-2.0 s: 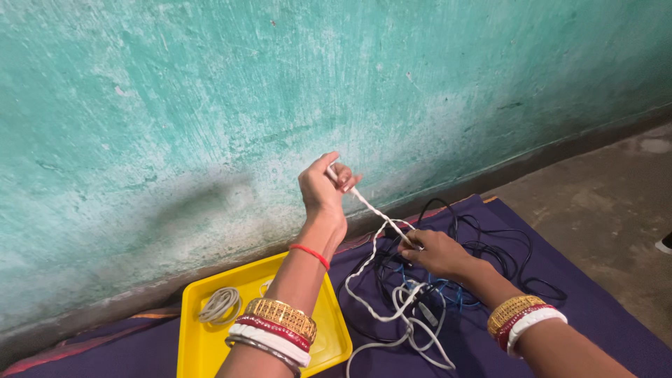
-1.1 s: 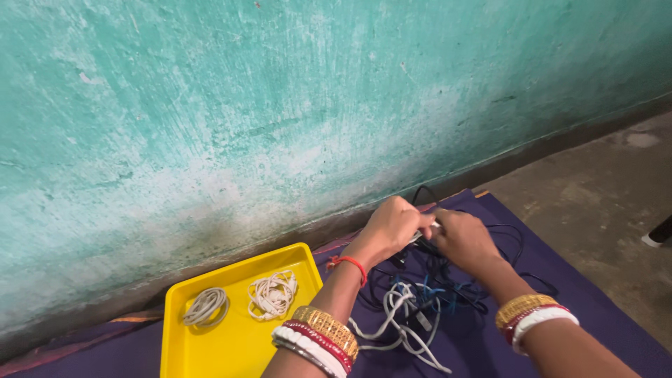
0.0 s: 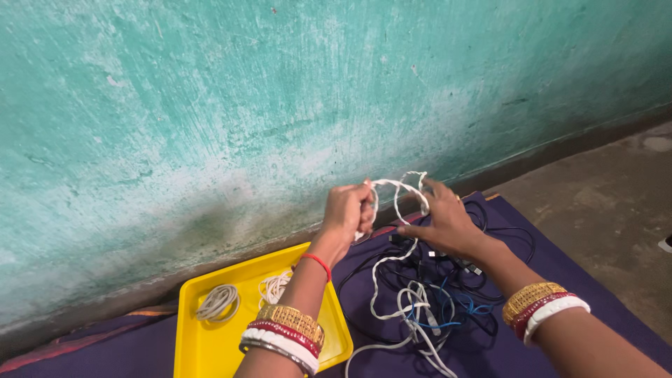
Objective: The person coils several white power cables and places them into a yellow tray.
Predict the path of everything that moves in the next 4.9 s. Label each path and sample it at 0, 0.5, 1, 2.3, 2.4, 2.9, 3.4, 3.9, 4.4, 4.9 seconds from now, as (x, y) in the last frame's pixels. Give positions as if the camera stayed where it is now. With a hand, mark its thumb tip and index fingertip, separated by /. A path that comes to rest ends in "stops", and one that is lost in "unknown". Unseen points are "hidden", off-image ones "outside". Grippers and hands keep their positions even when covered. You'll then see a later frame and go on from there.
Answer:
long twisted white power cable: (399, 189) (348, 203) (315, 158) (249, 210) (252, 204) (270, 217) (271, 208) (267, 214) (285, 201) (264, 204)
left hand: (367, 181)/(368, 204) (339, 185)/(346, 207) (307, 145)/(316, 182) (258, 177)/(244, 204) (260, 181)/(249, 208) (271, 190)/(293, 215) (259, 183)/(268, 208) (258, 197)/(261, 213) (269, 170)/(288, 185) (232, 151)/(252, 171)
right hand: (403, 233)/(406, 196) (353, 196)/(348, 185) (332, 143)/(336, 143) (270, 230)/(268, 221) (271, 220)/(264, 210) (290, 206)/(286, 193) (275, 192)/(268, 197) (271, 205)/(267, 220) (287, 177)/(277, 185) (276, 201)/(268, 228)

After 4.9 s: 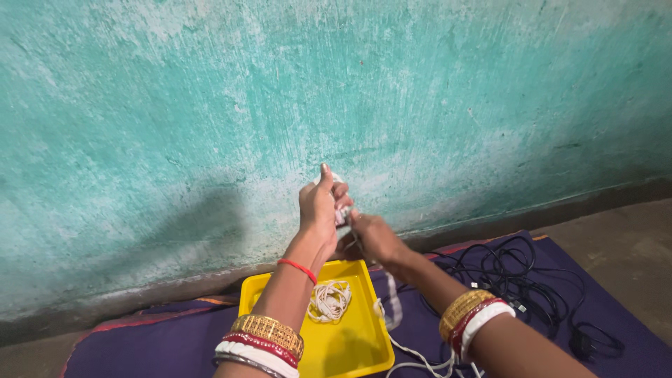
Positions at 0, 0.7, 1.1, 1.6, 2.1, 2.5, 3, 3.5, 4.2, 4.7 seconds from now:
long twisted white power cable: (342, 214) (334, 232) (346, 223) (366, 227) (311, 219) (311, 244) (339, 223) (362, 225) (350, 211) (318, 195)
left hand: (324, 168)/(337, 185) (325, 216)/(314, 212) (344, 199)/(346, 235) (368, 201)/(360, 224) (282, 180)/(296, 198) (289, 190)/(289, 205) (336, 205)/(338, 241) (354, 189)/(352, 221) (339, 182)/(344, 200) (333, 185)/(333, 199)
right hand: (352, 213)/(341, 236) (340, 236)/(349, 233) (364, 223)/(352, 212) (385, 214)/(366, 184) (349, 255)/(344, 251) (323, 257)/(331, 250) (356, 222)/(350, 214) (360, 201)/(356, 200) (361, 213)/(350, 222) (333, 241)/(338, 248)

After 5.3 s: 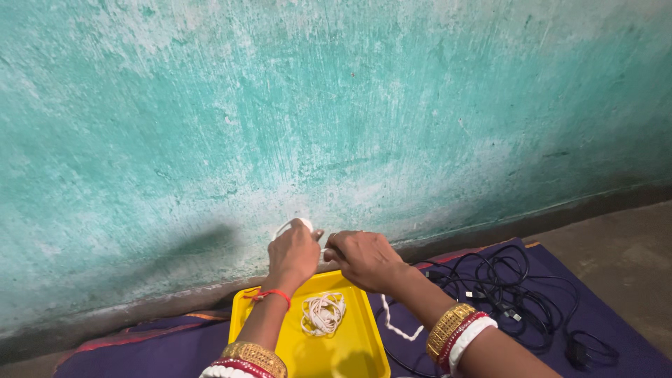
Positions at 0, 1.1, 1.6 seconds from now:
long twisted white power cable: (309, 229) (356, 226) (343, 202)
left hand: (318, 232)/(300, 235) (353, 201)/(353, 227) (331, 166)/(337, 191)
right hand: (330, 254)/(334, 251) (364, 209)/(354, 211) (351, 229)/(341, 242)

